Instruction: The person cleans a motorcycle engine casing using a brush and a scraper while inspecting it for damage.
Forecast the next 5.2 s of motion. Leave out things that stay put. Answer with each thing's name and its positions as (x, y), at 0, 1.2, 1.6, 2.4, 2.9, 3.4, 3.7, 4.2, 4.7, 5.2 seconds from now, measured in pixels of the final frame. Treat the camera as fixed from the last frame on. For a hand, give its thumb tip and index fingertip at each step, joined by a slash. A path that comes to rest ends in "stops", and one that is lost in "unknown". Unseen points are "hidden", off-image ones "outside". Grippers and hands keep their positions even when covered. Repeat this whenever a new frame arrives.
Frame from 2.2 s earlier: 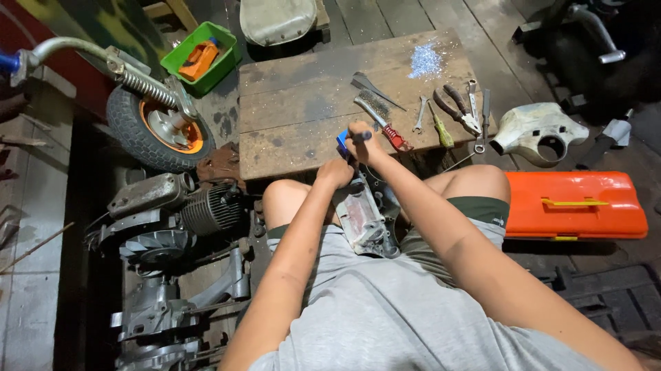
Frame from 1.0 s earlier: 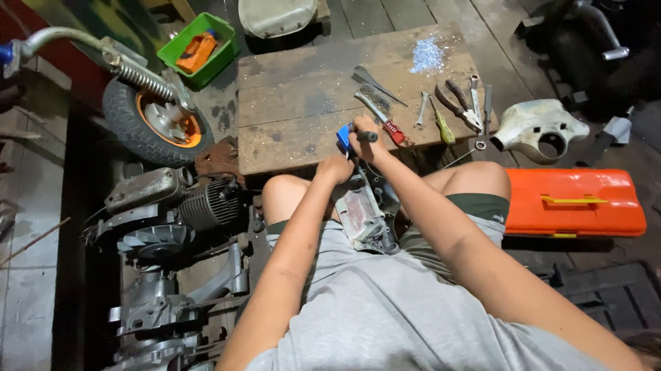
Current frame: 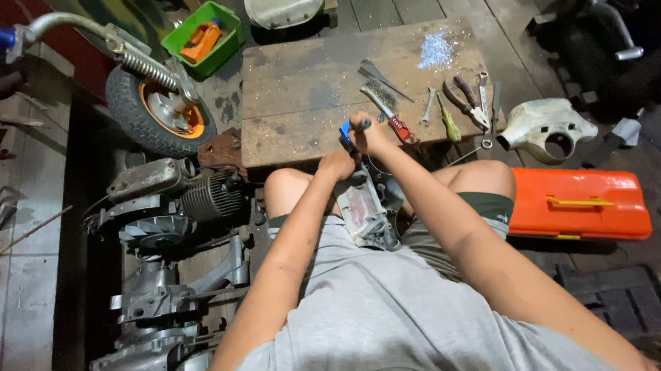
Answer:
black-handled scraper: (360, 127) (352, 125) (350, 138) (363, 162) (353, 156) (363, 150) (369, 151) (362, 158) (371, 157) (381, 140)
right hand: (349, 130)/(353, 128) (351, 131)/(357, 126) (351, 138)/(351, 135) (353, 148)/(356, 146) (347, 141)/(352, 139) (354, 138)/(361, 138) (359, 140)/(363, 138) (352, 146)/(358, 147) (361, 143)/(365, 140) (364, 136)/(364, 133)

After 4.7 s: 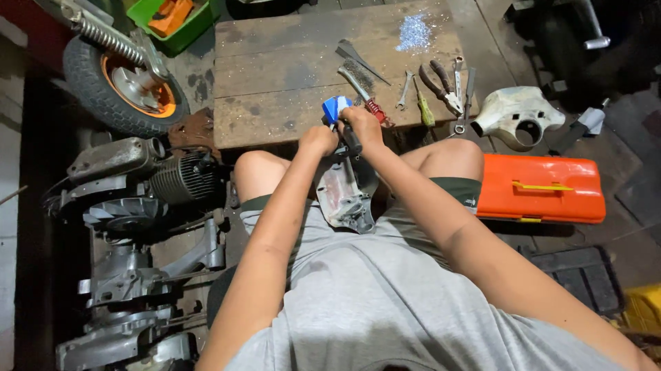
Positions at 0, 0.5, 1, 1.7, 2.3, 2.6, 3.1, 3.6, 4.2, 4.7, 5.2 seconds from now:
grey metal casing with blue-painted end: (347, 179) (336, 183) (333, 181) (330, 183) (330, 182) (332, 182) (332, 183) (333, 182) (330, 183) (323, 185) (322, 187)
black-handled scraper: (349, 137) (359, 120) (346, 121) (337, 123) (342, 122) (346, 118) (336, 119) (339, 115) (336, 131) (315, 118) (311, 134)
left hand: (338, 133)/(328, 138) (333, 131)/(318, 134) (332, 135)/(317, 137) (331, 137)/(317, 140) (331, 136)/(318, 141) (332, 136)/(318, 141) (331, 137)/(317, 142) (330, 135)/(317, 141) (330, 136)/(315, 141) (319, 137)/(313, 139) (313, 140)/(307, 140)
right hand: (339, 123)/(343, 120) (341, 115)/(341, 112) (335, 113)/(336, 110) (331, 115)/(334, 115) (337, 116)/(340, 117) (337, 113)/(339, 113) (332, 111)/(333, 111) (333, 109)/(336, 109) (335, 119)/(337, 117) (299, 104)/(306, 112) (296, 115)/(301, 116)

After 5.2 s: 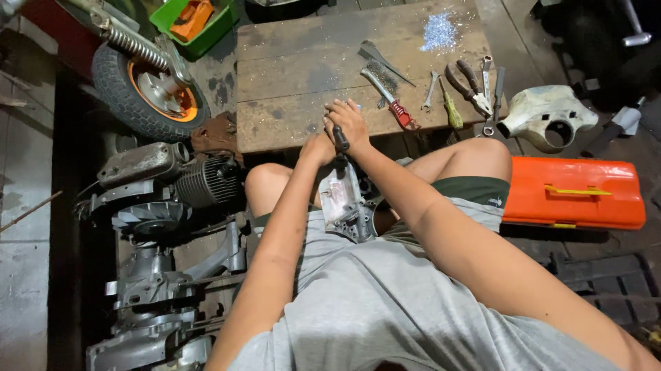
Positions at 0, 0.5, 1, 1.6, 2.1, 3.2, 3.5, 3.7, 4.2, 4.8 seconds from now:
black-handled scraper: (339, 136) (341, 123) (421, 84) (419, 103) stops
red-handled wire brush: (388, 97) (388, 97) (388, 97) (382, 92) (357, 128) (361, 129) (367, 128) (364, 127) (374, 113) (373, 130)
right hand: (322, 117)/(326, 118) (323, 112)/(328, 119) (427, 92)/(433, 98) (389, 108)/(393, 97) (358, 144)/(366, 135) (363, 141)/(366, 129) (373, 141)/(372, 129) (373, 134)/(369, 120) (379, 124)/(381, 114) (379, 138)/(378, 123)

